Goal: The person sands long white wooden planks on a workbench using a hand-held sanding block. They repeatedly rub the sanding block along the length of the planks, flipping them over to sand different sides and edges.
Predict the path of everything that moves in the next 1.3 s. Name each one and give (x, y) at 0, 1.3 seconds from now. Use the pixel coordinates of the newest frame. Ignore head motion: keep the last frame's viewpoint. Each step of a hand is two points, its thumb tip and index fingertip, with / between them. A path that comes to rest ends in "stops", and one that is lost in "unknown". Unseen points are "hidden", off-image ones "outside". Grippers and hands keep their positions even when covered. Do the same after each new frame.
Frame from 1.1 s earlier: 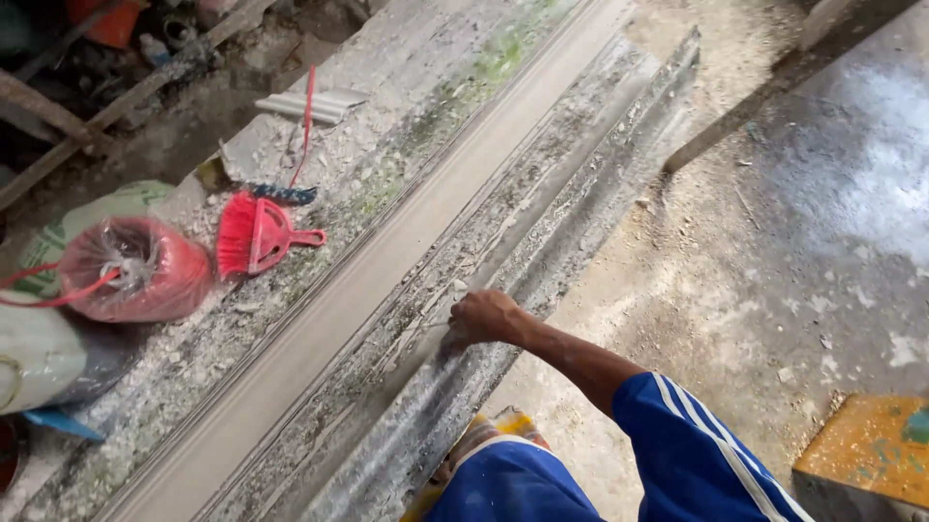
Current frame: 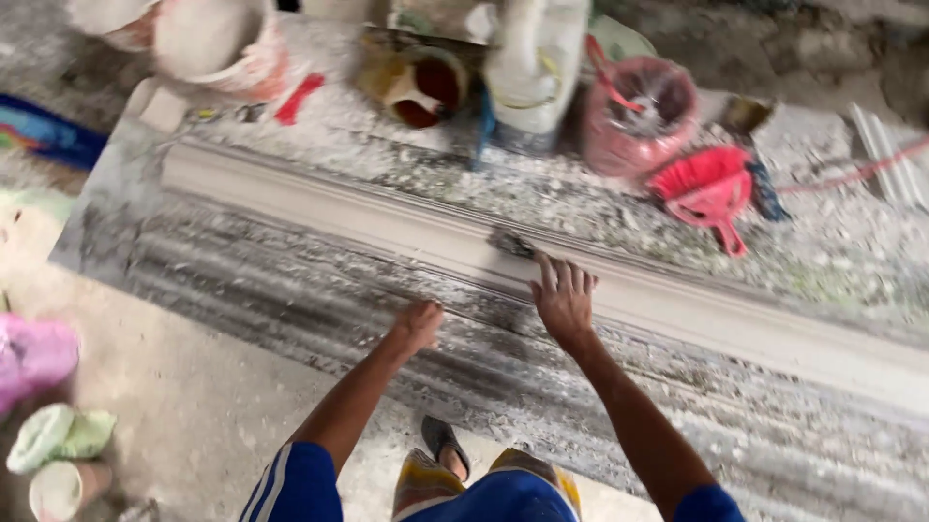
small hand scraper: (518, 245) (224, 215)
left hand: (445, 325)/(432, 325) (124, 263)/(149, 292)
right hand: (531, 281)/(539, 258) (130, 252)/(191, 232)

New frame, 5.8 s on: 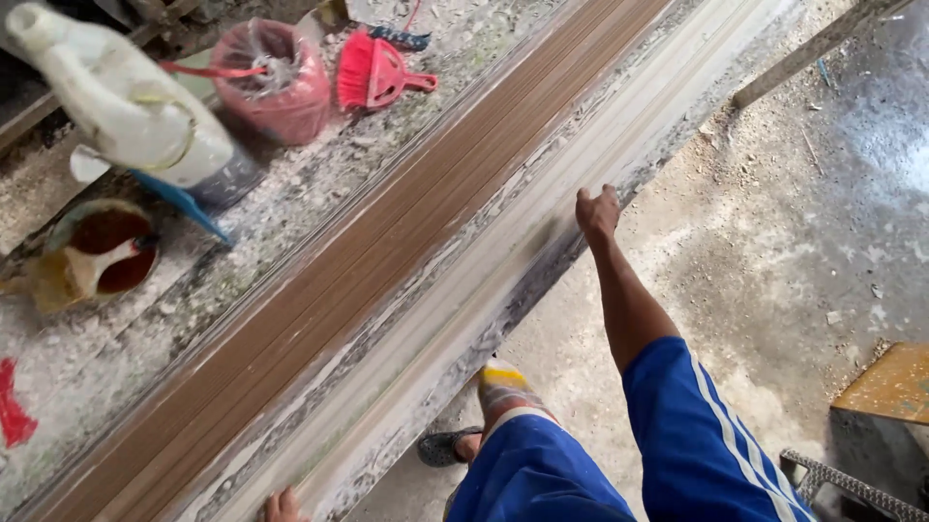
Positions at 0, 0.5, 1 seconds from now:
long white molded plank: (501, 261) (533, 226) (498, 272)
right hand: (582, 190)/(602, 188) (586, 148)/(600, 151) (581, 155)/(594, 141)

